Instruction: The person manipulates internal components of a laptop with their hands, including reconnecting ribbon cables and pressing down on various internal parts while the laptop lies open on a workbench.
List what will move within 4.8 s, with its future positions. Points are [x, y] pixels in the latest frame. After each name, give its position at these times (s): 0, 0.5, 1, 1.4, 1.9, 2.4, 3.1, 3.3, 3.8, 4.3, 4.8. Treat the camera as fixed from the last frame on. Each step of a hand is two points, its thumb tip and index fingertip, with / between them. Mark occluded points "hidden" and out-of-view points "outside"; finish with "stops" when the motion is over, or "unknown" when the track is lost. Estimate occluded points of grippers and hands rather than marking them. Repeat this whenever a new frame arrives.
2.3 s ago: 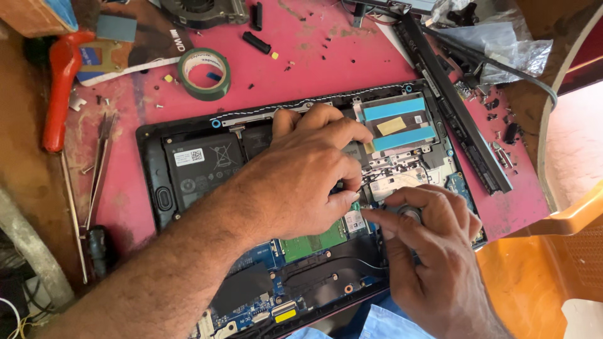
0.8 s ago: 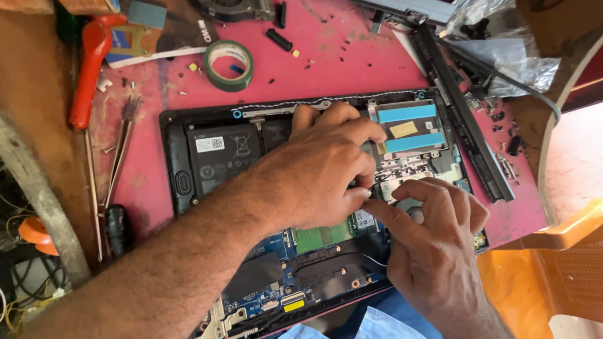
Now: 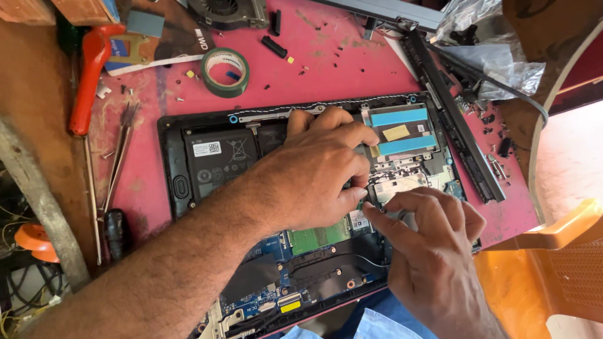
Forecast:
left hand: [355, 200]/[350, 197] [359, 204]/[350, 199] [360, 150]/[376, 141] [356, 153]/[379, 145] [350, 168]/[372, 163] [369, 181]/[373, 171] [369, 193]/[371, 193] [366, 194]/[371, 191] [369, 203]/[364, 198] [359, 211]/[370, 204] [361, 222]/[370, 218]
right hand: [405, 248]/[366, 210] [407, 242]/[370, 217] [402, 251]/[360, 211] [400, 240]/[358, 201] [400, 239]/[359, 202] [414, 184]/[404, 164] [411, 201]/[393, 181] [411, 201]/[393, 177] [406, 191]/[390, 172] [403, 198]/[387, 180] [407, 195]/[395, 181]

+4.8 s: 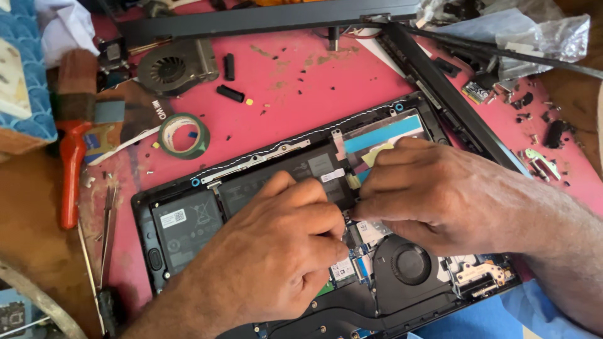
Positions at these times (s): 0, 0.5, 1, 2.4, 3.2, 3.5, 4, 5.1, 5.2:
thin black and white antenna wires: [349, 219] [351, 218] [354, 217] [359, 220] [359, 219] [358, 220] [351, 221] [364, 222] [364, 222]
left hand: [327, 273]/[336, 268] [339, 288]/[322, 282] [327, 287]/[343, 268] [333, 275]/[353, 255] [335, 271]/[347, 254] [335, 274]/[347, 253] [311, 270]/[343, 249] [331, 273]/[352, 256] [332, 269]/[350, 255]
right hand: [388, 229]/[363, 218] [390, 226]/[371, 214] [390, 220]/[382, 212] [388, 222]/[389, 213] [388, 223]/[392, 215] [387, 221]/[391, 215] [384, 221]/[399, 212] [394, 223]/[394, 215] [394, 224]/[395, 216]

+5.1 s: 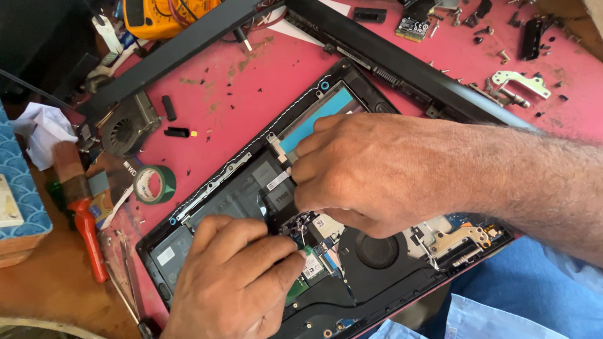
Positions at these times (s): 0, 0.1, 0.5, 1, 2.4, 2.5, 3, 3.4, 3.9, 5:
left hand: [287, 279]/[299, 260] [289, 275]/[299, 259] [289, 282]/[302, 259] [289, 284]/[302, 257] [297, 274]/[307, 257] [299, 274]/[308, 258] [295, 280]/[302, 257] [299, 282]/[306, 260] [301, 283]/[308, 259] [297, 275]/[305, 252]

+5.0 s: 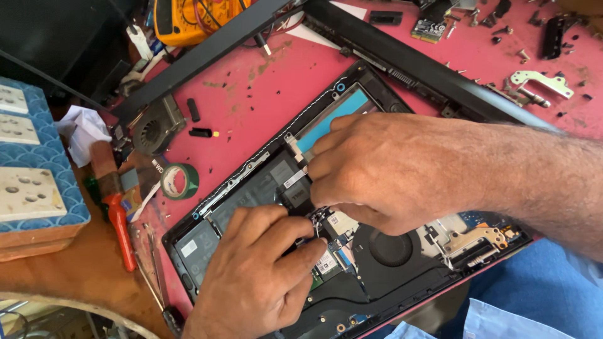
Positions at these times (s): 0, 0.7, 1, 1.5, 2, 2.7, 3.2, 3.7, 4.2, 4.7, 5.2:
thin black and white antenna wires: [318, 218] [317, 218] [316, 219] [314, 219] [313, 217] [305, 222] [298, 233] [308, 226] [292, 237] [296, 226] [290, 228]
left hand: [311, 267]/[318, 245] [313, 266]/[321, 248] [303, 271]/[311, 250] [312, 268]/[310, 260] [312, 267]/[313, 254] [300, 289]/[292, 286] [288, 302]/[294, 294] [300, 302]/[302, 290] [298, 299]/[303, 285] [298, 297]/[296, 286] [294, 294]/[285, 289]
right hand: [341, 217]/[348, 207] [340, 217]/[343, 208] [340, 213]/[339, 204] [339, 213]/[338, 204] [337, 212]/[341, 200] [340, 221]/[311, 207] [331, 225]/[312, 217] [313, 188]/[283, 185] [305, 231]/[284, 227] [319, 223]/[305, 210] [311, 224]/[296, 211]

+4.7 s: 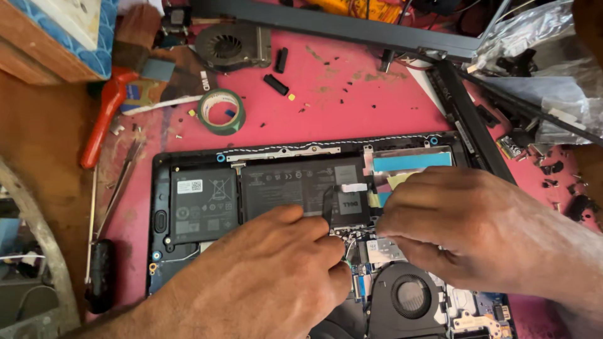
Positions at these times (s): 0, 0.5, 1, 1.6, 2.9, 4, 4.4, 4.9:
thin black and white antenna wires: [360, 236] [351, 235] [350, 236] [354, 235] [348, 237] [338, 236] [340, 234] [344, 230]
left hand: [321, 306]/[309, 292] [316, 300]/[298, 290] [318, 301]/[300, 294] [322, 300]/[305, 286] [312, 307]/[293, 298] [310, 307]/[294, 293] [309, 322]/[290, 311] [310, 313]/[297, 298]
right hand: [391, 249]/[388, 230] [376, 244]/[371, 224] [398, 244]/[362, 226] [395, 255]/[372, 240] [399, 255]/[362, 226] [407, 254]/[361, 227] [411, 262]/[359, 227] [365, 244]/[362, 225]

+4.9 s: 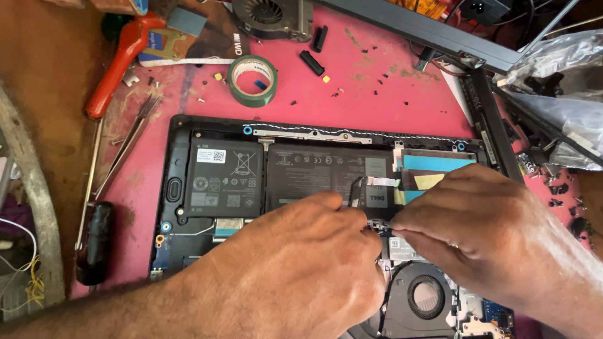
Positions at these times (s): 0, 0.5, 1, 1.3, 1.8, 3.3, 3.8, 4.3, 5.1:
thin black and white antenna wires: [386, 229] [381, 232] [376, 231] [375, 232] [374, 231] [388, 234] [382, 233] [378, 237] [387, 236]
left hand: [345, 308]/[328, 292] [324, 331]/[321, 302] outside/[314, 302] [322, 317]/[313, 301] [325, 327]/[314, 302] [337, 313]/[317, 294] [333, 314]/[320, 294] [326, 321]/[317, 300] [342, 309]/[327, 297]
right hand: [404, 246]/[404, 226] [398, 242]/[399, 226] [394, 242]/[395, 226] [391, 242]/[394, 225] [395, 253]/[395, 234] [403, 252]/[411, 231] [398, 248]/[409, 233] [412, 263]/[402, 236] [441, 250]/[417, 225]

